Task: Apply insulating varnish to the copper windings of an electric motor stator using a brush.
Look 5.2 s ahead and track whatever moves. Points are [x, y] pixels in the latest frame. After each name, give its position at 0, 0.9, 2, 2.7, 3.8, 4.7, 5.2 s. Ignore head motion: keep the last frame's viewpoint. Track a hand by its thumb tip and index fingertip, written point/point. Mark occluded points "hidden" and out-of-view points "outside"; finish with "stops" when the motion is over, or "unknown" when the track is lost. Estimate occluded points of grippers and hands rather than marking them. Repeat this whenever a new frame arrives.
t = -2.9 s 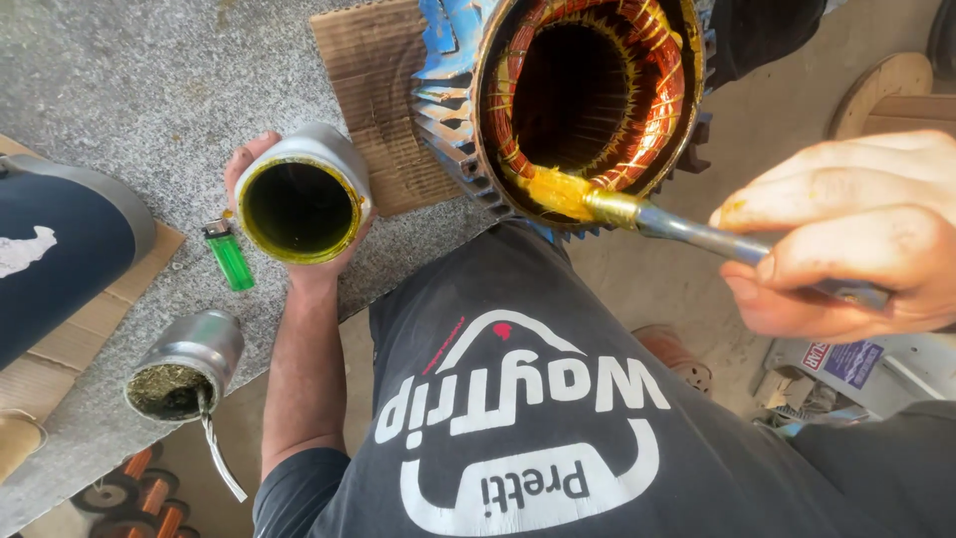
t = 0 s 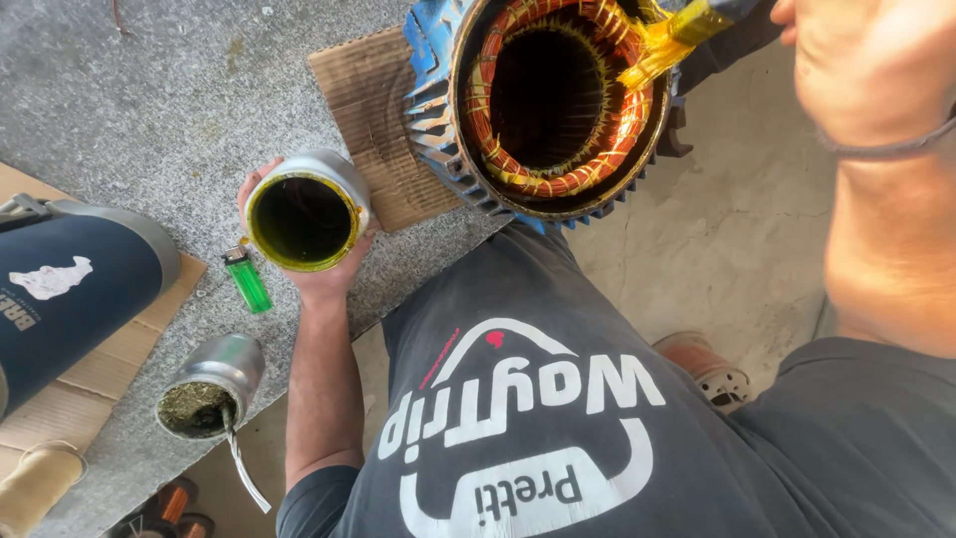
paintbrush with dark blue handle: hidden [772, 98] hidden [636, 267] [667, 125] [645, 43] [601, 69]
silver varnish jar: [311, 209] [295, 204] [468, 277] [484, 259] [305, 197] [252, 206] [259, 203]
left hand: [378, 228]/[258, 178] [369, 221]/[253, 184] [484, 263]/[438, 283] [501, 254]/[463, 258] [375, 209]/[278, 180] [304, 215]/[298, 204] [326, 213]/[279, 197]

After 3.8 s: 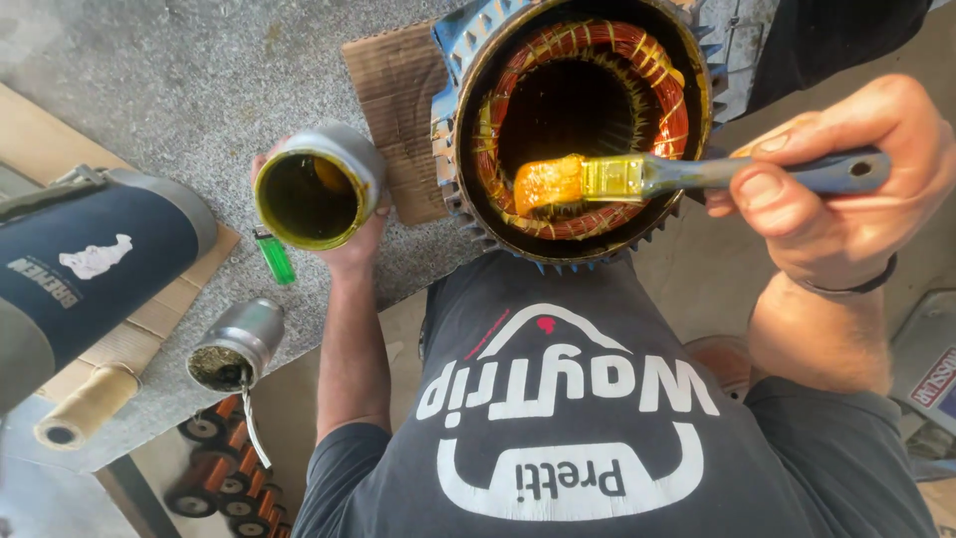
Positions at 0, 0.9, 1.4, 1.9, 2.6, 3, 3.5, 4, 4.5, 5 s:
paintbrush with dark blue handle: [687, 175] [675, 76] [613, 110] [669, 87] [552, 164] [638, 86] [617, 124] [630, 106] [601, 276] [488, 273]
silver varnish jar: [320, 185] [276, 182] [282, 182] [293, 179] [313, 172] [311, 171] [308, 158] [300, 154] [383, 201] [405, 219]
left hand: [389, 200]/[294, 168] [328, 192]/[321, 182] [347, 194]/[302, 175] [347, 184]/[323, 172] [375, 186]/[345, 164] [375, 182]/[351, 168] [377, 172]/[347, 156] [374, 171]/[292, 143] [422, 202]/[315, 189] [450, 223]/[377, 233]
right hand: [740, 169]/[783, 153] [674, 115]/[723, 97] [657, 161]/[678, 138] [693, 175]/[712, 139] [605, 219]/[594, 174] [663, 181]/[648, 129] [653, 174]/[656, 131] [665, 184]/[677, 150] [684, 297]/[710, 245] [524, 275]/[528, 268]

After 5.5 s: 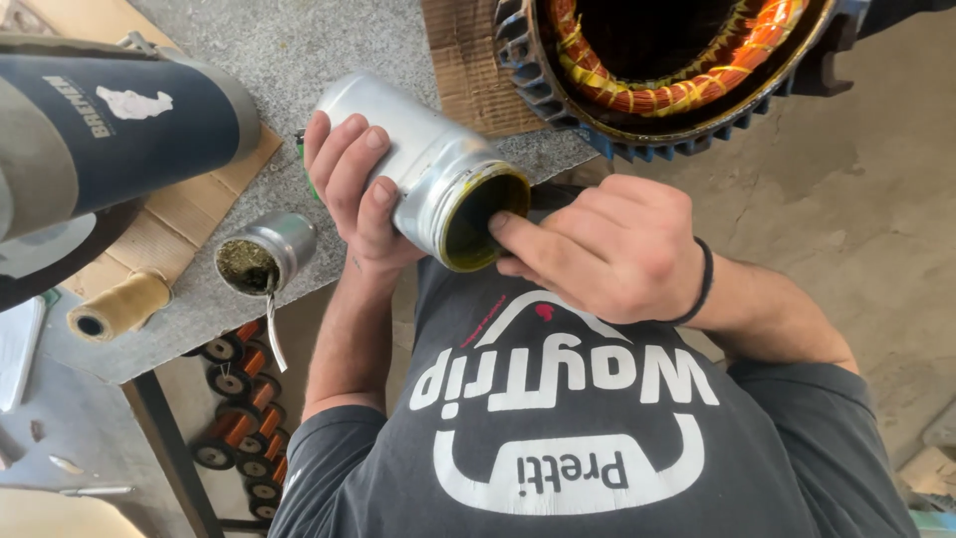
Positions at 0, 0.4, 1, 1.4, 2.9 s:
paintbrush with dark blue handle: [490, 229] [543, 217] [672, 197] [711, 156] [631, 74]
silver varnish jar: [423, 169] [411, 157] [422, 120] [424, 119] [370, 83]
left hand: [469, 181]/[386, 180] [463, 175]/[363, 162] [474, 148]/[365, 102] [462, 134]/[376, 80] [433, 128]/[303, 40]
right hand: [512, 258]/[506, 220] [571, 294]/[619, 248] [756, 272]/[730, 209] [845, 219]/[801, 156] [643, 54]/[676, 44]

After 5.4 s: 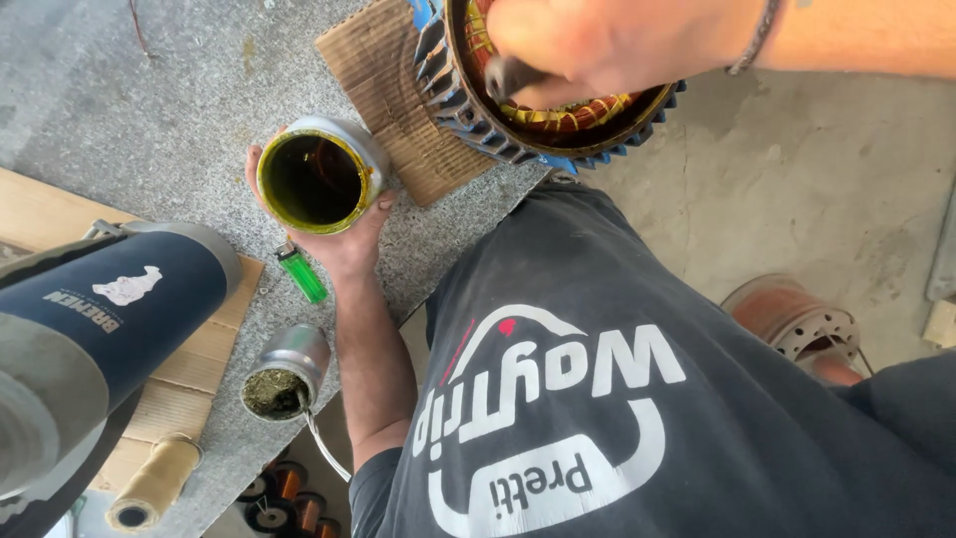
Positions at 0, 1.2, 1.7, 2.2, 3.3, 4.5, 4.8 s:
paintbrush with dark blue handle: [508, 75] hidden hidden [703, 191] [600, 238] [676, 100] [687, 41]
silver varnish jar: [323, 173] [322, 174] [323, 183] [423, 231] [488, 239] [605, 215] [609, 206]
left hand: [396, 201]/[259, 160] [396, 203]/[256, 162] [402, 199]/[258, 169] [448, 226]/[355, 208] [515, 246]/[464, 233] [600, 207]/[569, 241] [607, 192]/[579, 233]

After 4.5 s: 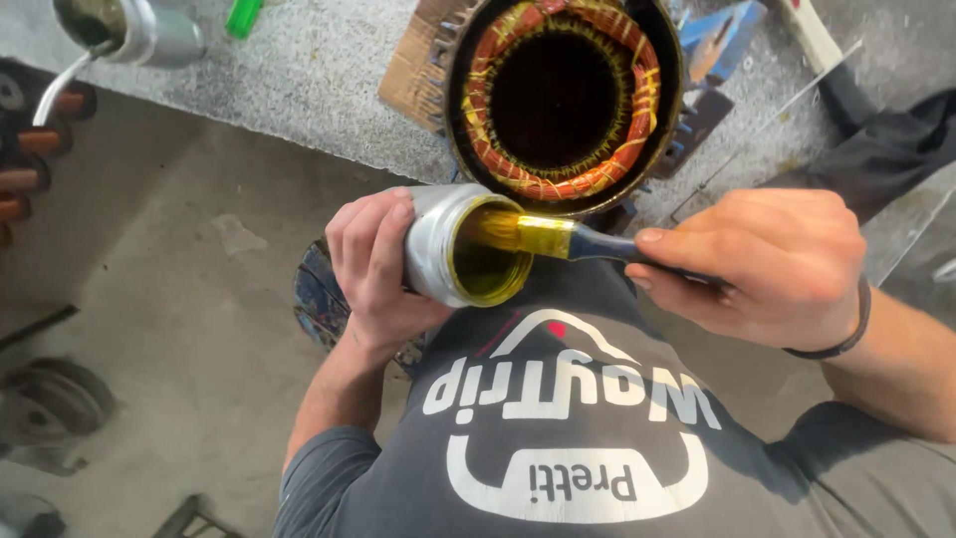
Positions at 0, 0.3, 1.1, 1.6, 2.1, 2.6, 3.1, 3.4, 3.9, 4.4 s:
paintbrush with dark blue handle: [597, 244] [657, 225] [777, 93] [747, 15] [712, 61] [784, 161] [829, 44] [779, 100] [781, 56] outside
silver varnish jar: [453, 242] [464, 244] [473, 215] [466, 208] [376, 182] [348, 154] [333, 146] [334, 115] [342, 93] [337, 61]
left hand: [461, 242]/[402, 200] [481, 244]/[417, 210] [504, 208]/[404, 180] [510, 205]/[410, 173] [451, 194]/[360, 182] [412, 183]/[377, 156] [379, 180]/[332, 155] [384, 152]/[349, 122] [387, 133]/[344, 101] [392, 113]/[345, 74]
right hand: [633, 265]/[651, 246] [708, 241]/[720, 214] [827, 86]/[837, 29] [791, 30]/outside [765, 67]/[766, 21] [843, 167]/[843, 125] [875, 88]/[872, 56] [829, 122]/[839, 84] [829, 88]/[847, 63] [868, 52]/[874, 22]

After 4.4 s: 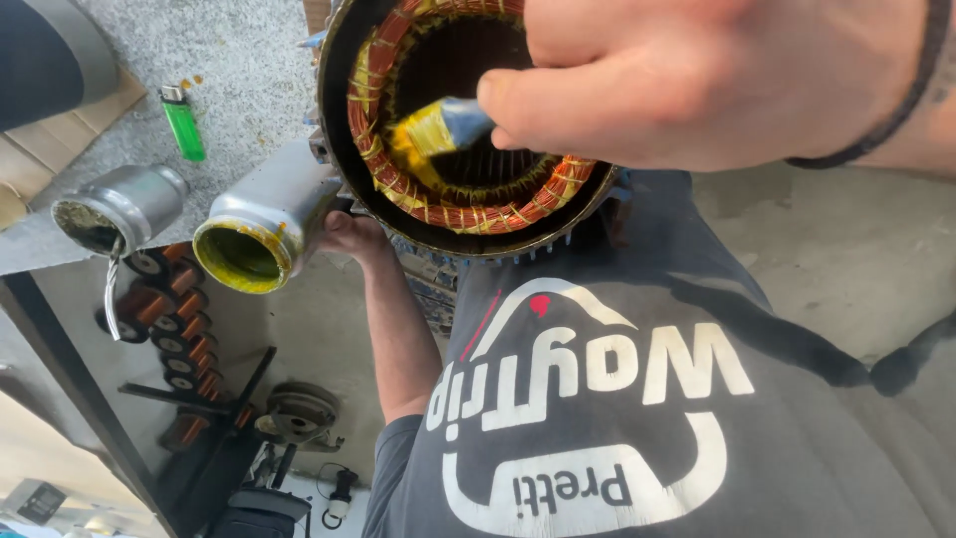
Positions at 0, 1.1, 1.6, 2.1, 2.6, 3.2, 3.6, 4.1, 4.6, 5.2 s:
paintbrush with dark blue handle: [466, 120] [506, 186] [552, 145] [536, 156] [646, 158] [690, 200] [708, 230] [729, 262] [833, 286] [389, 294]
silver varnish jar: [272, 214] [280, 205] [279, 206] [299, 197] [307, 151] [260, 158] [275, 178] [282, 206] [287, 210] [289, 216]
left hand: [333, 221]/[287, 206] [338, 214]/[321, 184] [339, 214]/[292, 195] [356, 202]/[313, 183] [365, 172]/[327, 147] [336, 201]/[218, 92] [333, 197]/[182, 130] [325, 214]/[197, 173] [340, 223]/[196, 172] [350, 217]/[238, 232]
right hand: [573, 122]/[554, 101] [555, 186]/[574, 163] [582, 163]/[604, 145] [593, 181]/[612, 146] [709, 206]/[752, 196] [722, 249]/[767, 248] [777, 302]/[808, 267] [859, 372]/[897, 309] [954, 406]/[928, 338] [387, 290]/[391, 292]

